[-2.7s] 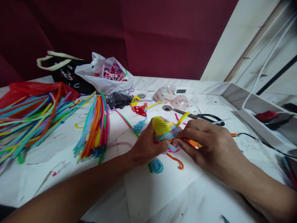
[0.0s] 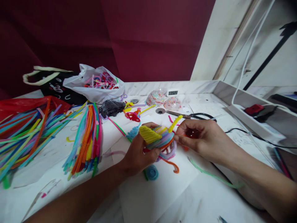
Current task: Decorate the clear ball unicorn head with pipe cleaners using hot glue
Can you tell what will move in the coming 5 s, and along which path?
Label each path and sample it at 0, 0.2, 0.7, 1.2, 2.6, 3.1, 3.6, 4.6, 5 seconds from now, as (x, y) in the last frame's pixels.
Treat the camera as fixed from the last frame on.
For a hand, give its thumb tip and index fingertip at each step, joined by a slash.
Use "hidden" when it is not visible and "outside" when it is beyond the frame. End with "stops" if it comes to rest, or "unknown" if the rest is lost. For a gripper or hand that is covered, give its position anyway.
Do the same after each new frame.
clear ball unicorn head with yellow ears: (161, 141) (161, 141) (159, 140) (153, 134) (154, 132) (153, 133) (155, 133) stops
long orange pipe cleaner: (169, 144) (169, 144) (163, 141) (156, 132) hidden (156, 133) (157, 133) (158, 133) (159, 134)
left hand: (161, 150)/(158, 127) (161, 150)/(158, 127) (156, 146)/(155, 126) (148, 137)/(148, 118) (149, 138)/(148, 119) (149, 139)/(147, 119) (149, 139)/(147, 121) (149, 139)/(147, 121) (151, 141)/(148, 121)
right hand: (177, 139)/(180, 140) (177, 139)/(180, 141) (174, 139)/(175, 139) (161, 126)/(162, 123) unknown

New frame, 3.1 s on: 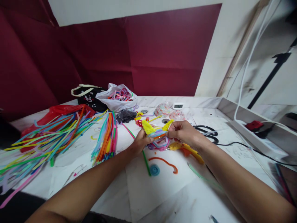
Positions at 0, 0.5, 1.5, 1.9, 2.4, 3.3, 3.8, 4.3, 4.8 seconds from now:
left hand: (154, 139)/(154, 125) (154, 139)/(154, 126) (155, 139)/(154, 126) (156, 141)/(155, 126) (155, 140)/(155, 124) (161, 139)/(155, 127) stops

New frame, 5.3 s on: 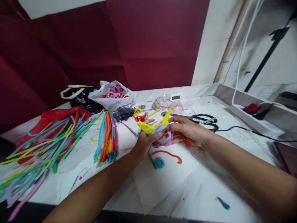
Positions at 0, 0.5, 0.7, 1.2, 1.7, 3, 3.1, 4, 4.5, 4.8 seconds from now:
clear ball unicorn head with yellow ears: (161, 131) (167, 140) (170, 142) (173, 142) (192, 128) (180, 158) (180, 158) (179, 160) stops
long orange pipe cleaner: (177, 136) (172, 138) (175, 139) (178, 140) (229, 143) (239, 156) (239, 156) (239, 157) (216, 173) (218, 174)
left hand: (163, 133)/(153, 119) (163, 140)/(161, 123) (167, 145)/(164, 125) (172, 147)/(166, 128) (192, 135)/(186, 113) (176, 153)/(171, 138) (179, 151)/(175, 145) (187, 160)/(180, 146) (184, 161)/(178, 147) (183, 160)/(178, 146)
right hand: (166, 132)/(167, 123) (176, 140)/(177, 131) (178, 143)/(180, 134) (180, 142)/(184, 135) (206, 126)/(206, 123) (190, 162)/(193, 156) (189, 162)/(192, 156) (190, 159)/(193, 154) (198, 172)/(192, 162) (196, 170)/(193, 164)

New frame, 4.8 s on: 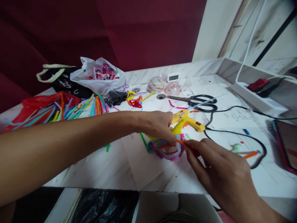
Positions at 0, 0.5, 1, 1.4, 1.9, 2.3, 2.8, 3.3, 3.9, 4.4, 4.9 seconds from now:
long orange pipe cleaner: (211, 155) (216, 145) (222, 153) (224, 153) (225, 155) (224, 162) (223, 169) (218, 170) (203, 151) (229, 144) (230, 149)
left hand: (175, 143)/(171, 129) (176, 141)/(169, 130) (176, 143)/(168, 128) (174, 143)/(168, 128) (174, 143)/(167, 128) (173, 141)/(167, 128) (174, 141)/(167, 128) (176, 142)/(167, 130) (174, 140)/(165, 128) stops
right hand: (188, 152)/(186, 147) (197, 147)/(193, 139) (194, 147)/(190, 139) (196, 146)/(193, 140) (198, 148)/(195, 140) (192, 153)/(188, 144) (184, 154)/(182, 145) (183, 154)/(180, 145) (210, 177)/(195, 165) (204, 139)/(199, 127) (191, 125)/(192, 125)

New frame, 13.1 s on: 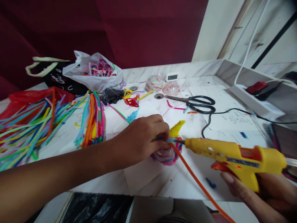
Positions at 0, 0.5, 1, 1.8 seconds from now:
long orange pipe cleaner: (197, 180) (200, 181) (207, 181) (177, 146)
yellow hot glue gun: (237, 159) (236, 145) (217, 137) (199, 135)
left hand: (168, 144)/(165, 142) (168, 146)/(163, 135) (168, 146)/(166, 130) (170, 145)/(168, 132)
right hand: (225, 181)/(225, 167) (225, 165)/(236, 170) (220, 148)/(218, 142) (194, 167)/(179, 155)

